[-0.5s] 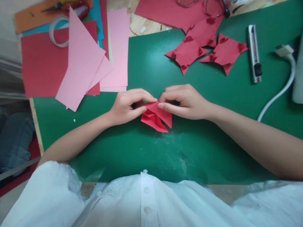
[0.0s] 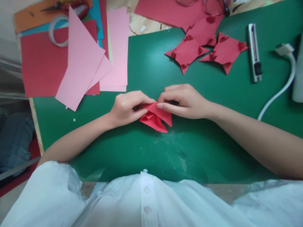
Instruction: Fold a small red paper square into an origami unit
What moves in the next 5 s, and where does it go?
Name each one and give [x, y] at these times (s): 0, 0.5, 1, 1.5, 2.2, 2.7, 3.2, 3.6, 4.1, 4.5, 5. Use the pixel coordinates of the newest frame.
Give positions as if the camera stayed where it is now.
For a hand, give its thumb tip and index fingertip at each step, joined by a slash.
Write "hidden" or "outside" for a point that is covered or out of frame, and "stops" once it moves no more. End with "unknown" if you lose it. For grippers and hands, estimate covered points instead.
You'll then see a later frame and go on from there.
left hand: [149, 103]/[152, 105] [143, 98]/[150, 101] [148, 100]/[149, 102] [152, 103]/[147, 101] [152, 104]/[147, 103] [149, 107]/[149, 106] stops

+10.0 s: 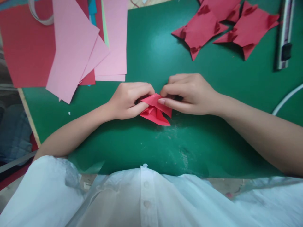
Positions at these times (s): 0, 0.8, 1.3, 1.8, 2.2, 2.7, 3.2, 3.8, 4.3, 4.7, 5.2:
left hand: [147, 99]/[149, 102] [149, 99]/[149, 103] [147, 99]/[149, 103] [148, 98]/[149, 102] [150, 97]/[150, 102] [149, 96]/[150, 101] [151, 96]/[153, 100] [155, 101]/[156, 102] [152, 96]/[156, 100] stops
right hand: [158, 101]/[163, 102] [158, 101]/[163, 102] [158, 101]/[163, 102] [159, 100]/[163, 102] [159, 101]/[168, 102] [160, 102]/[169, 103] [159, 100]/[164, 101] stops

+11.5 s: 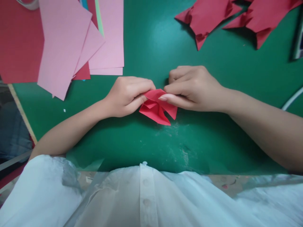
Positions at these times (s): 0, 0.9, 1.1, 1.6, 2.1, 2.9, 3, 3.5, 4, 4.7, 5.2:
partly folded red origami paper: [158, 107] [158, 109] [159, 110] [158, 109] [156, 108] [157, 110] [157, 111] [159, 113] [165, 110] [156, 113] [151, 117]
left hand: [150, 95]/[153, 97] [154, 96]/[153, 99] [153, 98]/[154, 99] [152, 95]/[154, 98] [157, 90]/[152, 95] [155, 101]/[159, 93] [152, 100]/[162, 96] [163, 102]/[156, 98] [169, 106]/[153, 98] [165, 78]/[147, 93] [156, 78]/[147, 96]
right hand: [160, 98]/[169, 100] [158, 98]/[167, 99] [158, 99]/[164, 99] [160, 97]/[167, 99] [161, 97]/[168, 99] [159, 97]/[161, 101] [160, 97]/[160, 101] [160, 99]/[159, 100] [158, 93]/[161, 98] [153, 76]/[158, 90] [149, 115]/[154, 101]

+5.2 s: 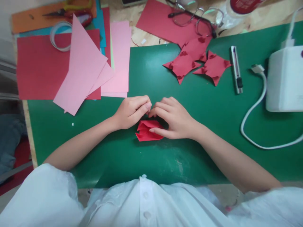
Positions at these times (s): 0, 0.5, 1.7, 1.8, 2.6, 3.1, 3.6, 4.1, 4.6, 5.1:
partly folded red origami paper: [149, 131] [169, 103] [153, 117] [152, 119] [154, 124] [156, 124] [155, 122] [156, 122] [153, 119] [155, 119]
left hand: [153, 103]/[146, 114] [154, 117]/[158, 93] [151, 106]/[154, 106] [151, 107]/[154, 108] [154, 111]/[158, 112] [154, 114]/[157, 114] [157, 110]/[152, 111] [156, 109]/[149, 115] stops
right hand: [148, 129]/[151, 117] [169, 99]/[167, 96] [155, 109]/[156, 112] [155, 110]/[155, 114] [157, 110]/[161, 119] [157, 111]/[161, 120] [156, 109]/[155, 114] [158, 109]/[159, 110] [156, 111]/[157, 116] [157, 111]/[162, 117]

